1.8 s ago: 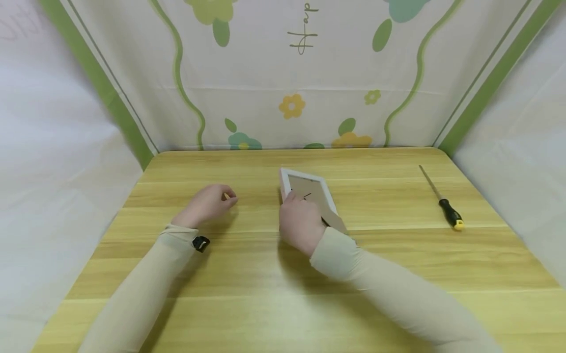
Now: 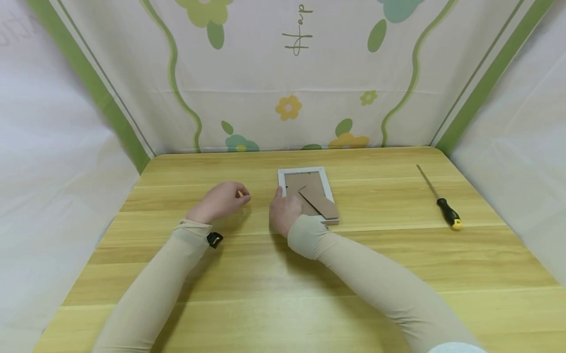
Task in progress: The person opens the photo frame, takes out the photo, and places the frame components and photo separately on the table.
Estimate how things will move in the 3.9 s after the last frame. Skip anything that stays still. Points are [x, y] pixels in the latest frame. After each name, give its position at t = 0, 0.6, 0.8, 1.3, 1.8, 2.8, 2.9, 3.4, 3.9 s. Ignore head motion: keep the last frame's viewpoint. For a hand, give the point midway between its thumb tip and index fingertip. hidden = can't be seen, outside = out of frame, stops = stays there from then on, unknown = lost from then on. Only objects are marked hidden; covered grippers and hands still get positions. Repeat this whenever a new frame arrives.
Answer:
black and yellow screwdriver: [439, 198] [439, 198] [439, 198] [439, 198] [439, 198] [438, 199] [437, 197] [418, 182] [382, 172]
left hand: [249, 199] [258, 198] [262, 198] [274, 192] [286, 195] unknown
right hand: [276, 200] [285, 205] [303, 195] [390, 161] [439, 180] [451, 214] [450, 212] [430, 190] [389, 173]

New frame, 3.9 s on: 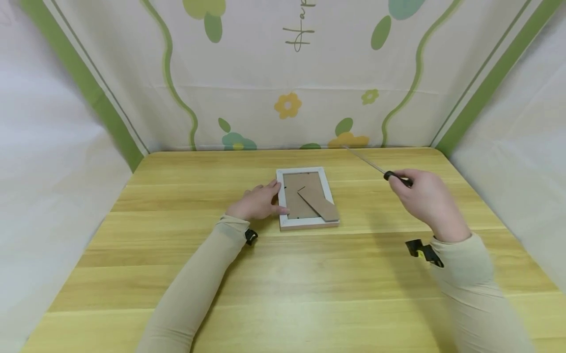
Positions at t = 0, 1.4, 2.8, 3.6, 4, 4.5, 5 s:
black and yellow screwdriver: [386, 175] [327, 196] [333, 198] [334, 199] [335, 198] [338, 194] [338, 174]
right hand: [392, 176] [332, 198] [339, 201] [337, 203] [336, 201] [340, 197] [341, 180]

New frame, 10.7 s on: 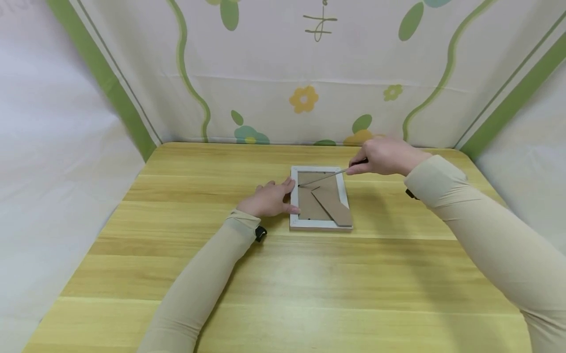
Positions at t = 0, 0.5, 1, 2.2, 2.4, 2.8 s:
black and yellow screwdriver: [348, 169] [347, 169] [339, 162] [315, 159] [311, 160] hidden
right hand: [351, 173] [349, 176] [345, 170] [320, 160] [314, 158] unknown

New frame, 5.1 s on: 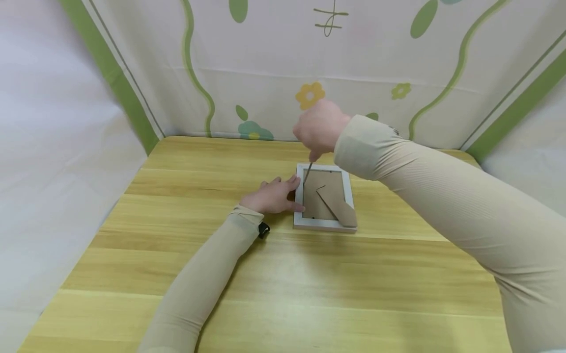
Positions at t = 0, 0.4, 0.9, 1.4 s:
right hand: [316, 153] [320, 155] [327, 157] unknown

